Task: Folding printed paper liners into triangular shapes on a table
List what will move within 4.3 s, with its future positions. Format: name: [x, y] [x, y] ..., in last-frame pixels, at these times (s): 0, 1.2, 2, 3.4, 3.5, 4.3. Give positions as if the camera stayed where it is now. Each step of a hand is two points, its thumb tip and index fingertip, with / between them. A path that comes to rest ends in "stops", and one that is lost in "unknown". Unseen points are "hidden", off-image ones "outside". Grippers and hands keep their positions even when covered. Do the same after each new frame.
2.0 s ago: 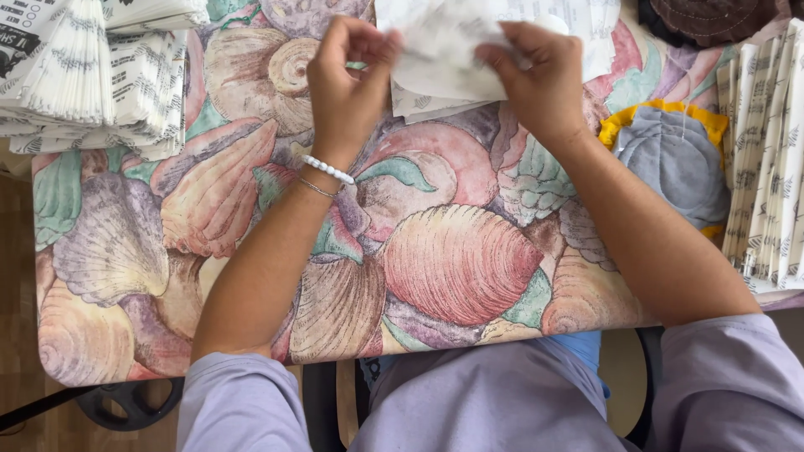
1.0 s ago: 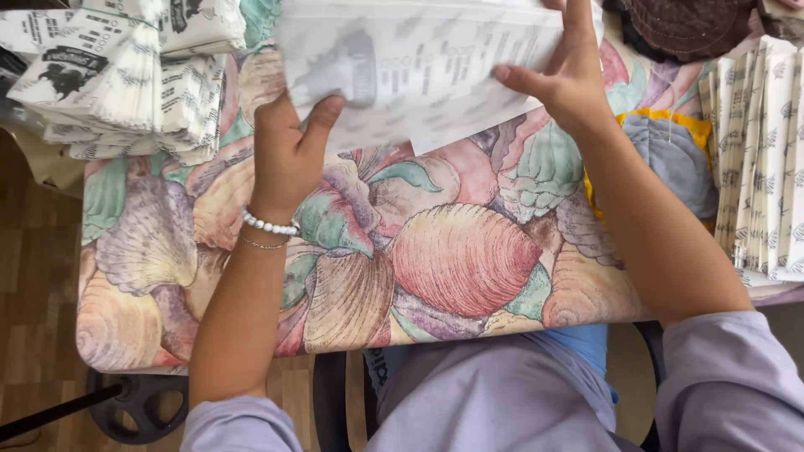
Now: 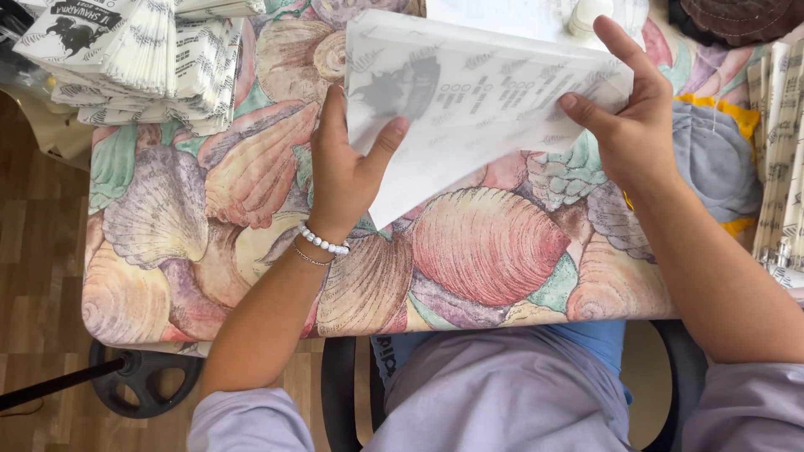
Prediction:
left hand: [399, 118]/[373, 88] [418, 146]/[400, 109] [395, 140]/[391, 105] [405, 127]/[393, 113] [409, 129]/[400, 129] [402, 122]/[395, 111]
right hand: [560, 101]/[598, 24] [567, 102]/[601, 28] [567, 107]/[607, 23] [564, 106]/[595, 33] [557, 106]/[587, 36] [554, 111]/[582, 57]

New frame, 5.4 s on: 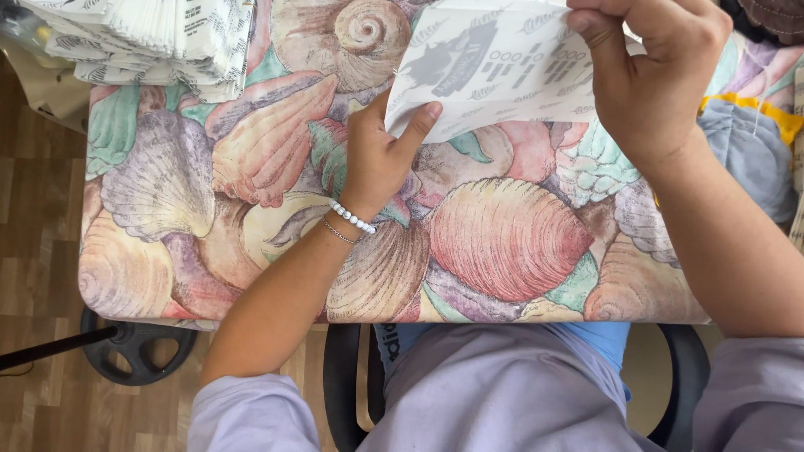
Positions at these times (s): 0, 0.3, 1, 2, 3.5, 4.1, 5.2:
white printed paper liner: [502, 69] [515, 159] [506, 235] [494, 248] [521, 243] stops
left hand: [434, 107]/[431, 89] [450, 203]/[421, 236] [433, 162]/[434, 155] [425, 167]/[430, 166] [459, 210]/[464, 163] [456, 214]/[474, 157] [460, 214]/[488, 164]
right hand: outside/[578, 9] [588, 44]/[577, 64] [507, 158]/[504, 155] [532, 167]/[472, 160] [601, 163]/[546, 159] [626, 183]/[559, 162] [607, 184]/[577, 170]

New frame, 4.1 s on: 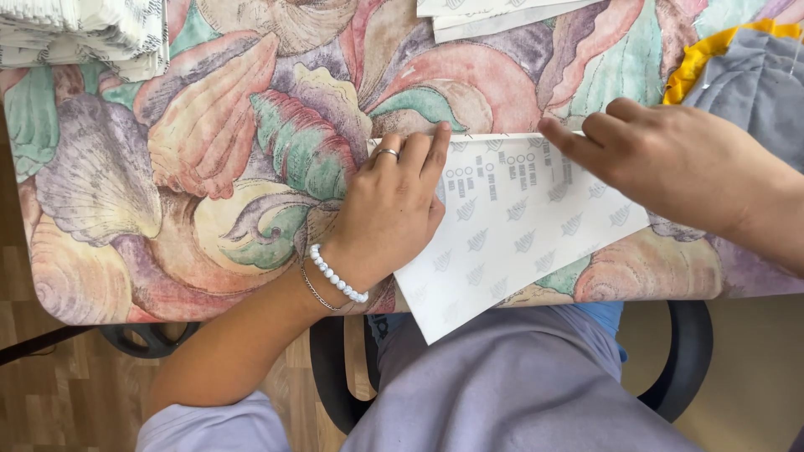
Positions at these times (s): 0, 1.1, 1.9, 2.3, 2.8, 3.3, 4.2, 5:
white printed paper liner: [502, 220] [502, 219] [511, 216] [515, 212] [496, 217] [488, 237] [500, 219] [498, 219]
left hand: [433, 192]/[448, 124] [438, 190]/[466, 131] [478, 191]/[479, 129] [479, 190]/[476, 128] [462, 198]/[445, 131] [459, 202]/[461, 133] [460, 211]/[449, 133] [460, 209]/[451, 131]
right hand: [633, 141]/[553, 120] [610, 144]/[575, 128] [608, 136]/[601, 132] [663, 127]/[645, 123] [585, 159]/[556, 123] [506, 158]/[492, 147] [548, 159]/[530, 144] [592, 156]/[574, 138]

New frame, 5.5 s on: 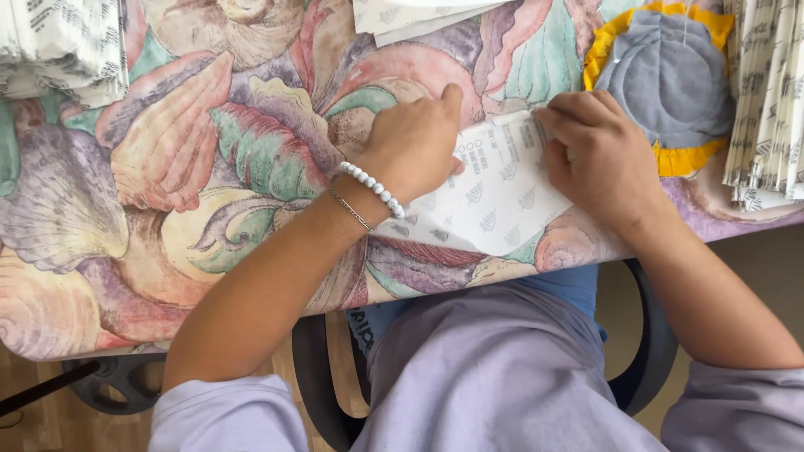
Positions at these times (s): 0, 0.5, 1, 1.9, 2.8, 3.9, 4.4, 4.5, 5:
white printed paper liner: [490, 188] [452, 48] [437, 97] [460, 175] [469, 181] [463, 189] stops
left hand: [459, 168]/[446, 122] [370, 129]/[362, 86] [385, 210]/[382, 156] [340, 171]/[346, 170] [366, 247]/[370, 235] [365, 252]/[366, 247] [362, 250]/[361, 253] [361, 250]/[362, 253] [347, 256]/[367, 242]
right hand: [564, 129]/[543, 105] [520, 111]/[533, 47] [507, 102]/outside [475, 116]/[476, 92] [416, 272]/[411, 249] [428, 244]/[431, 241] [476, 236]/[459, 223] [474, 236]/[457, 223] [454, 239]/[441, 230]

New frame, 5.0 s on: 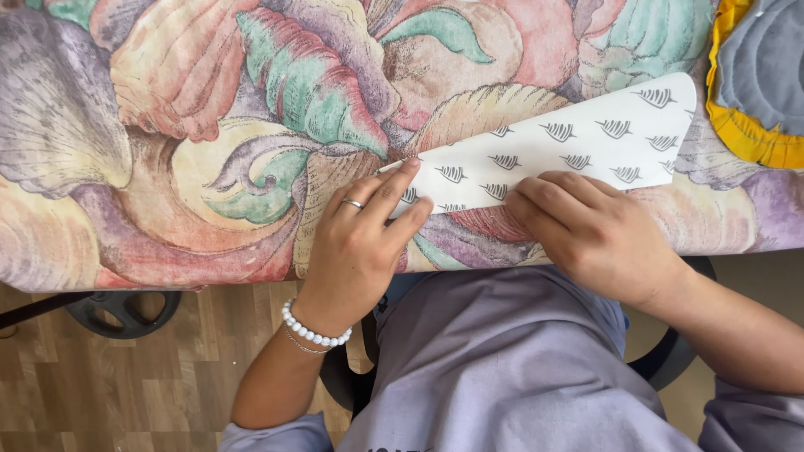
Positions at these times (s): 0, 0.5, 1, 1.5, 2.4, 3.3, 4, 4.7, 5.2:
left hand: [398, 215]/[423, 201] [413, 220]/[420, 213] [415, 220]/[431, 203] [414, 209]/[429, 203] [404, 219]/[484, 191] [436, 201]/[474, 192] [438, 206]/[502, 171] [429, 206]/[494, 166] [439, 209]/[490, 167]
right hand: [527, 210]/[511, 197] [530, 213]/[510, 197] [572, 200]/[548, 193] [533, 199]/[526, 185] [665, 80]/[636, 72] [629, 188]/[609, 183] [588, 202]/[579, 187] [615, 199]/[603, 185] [528, 152]/[488, 122]

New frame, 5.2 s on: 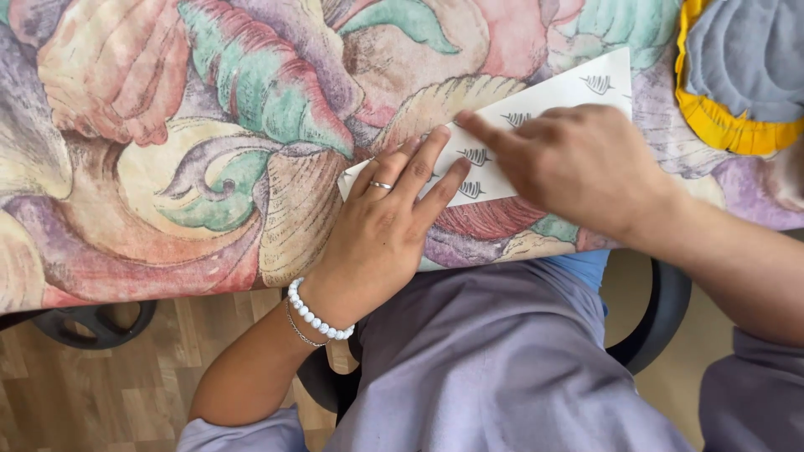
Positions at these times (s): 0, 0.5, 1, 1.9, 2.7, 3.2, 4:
white printed paper liner: [515, 136] [520, 139] [522, 144] [520, 144] [622, 138] hidden hidden
left hand: [414, 207]/[466, 162] [407, 208]/[494, 180] [383, 208]/[441, 190] [408, 206]/[432, 203] [505, 125]/[491, 126] outside outside
right hand: [505, 145]/[463, 114] [576, 170]/[574, 155] [598, 186]/[582, 175] [583, 95]/[593, 60] [710, 94]/[681, 106] outside outside

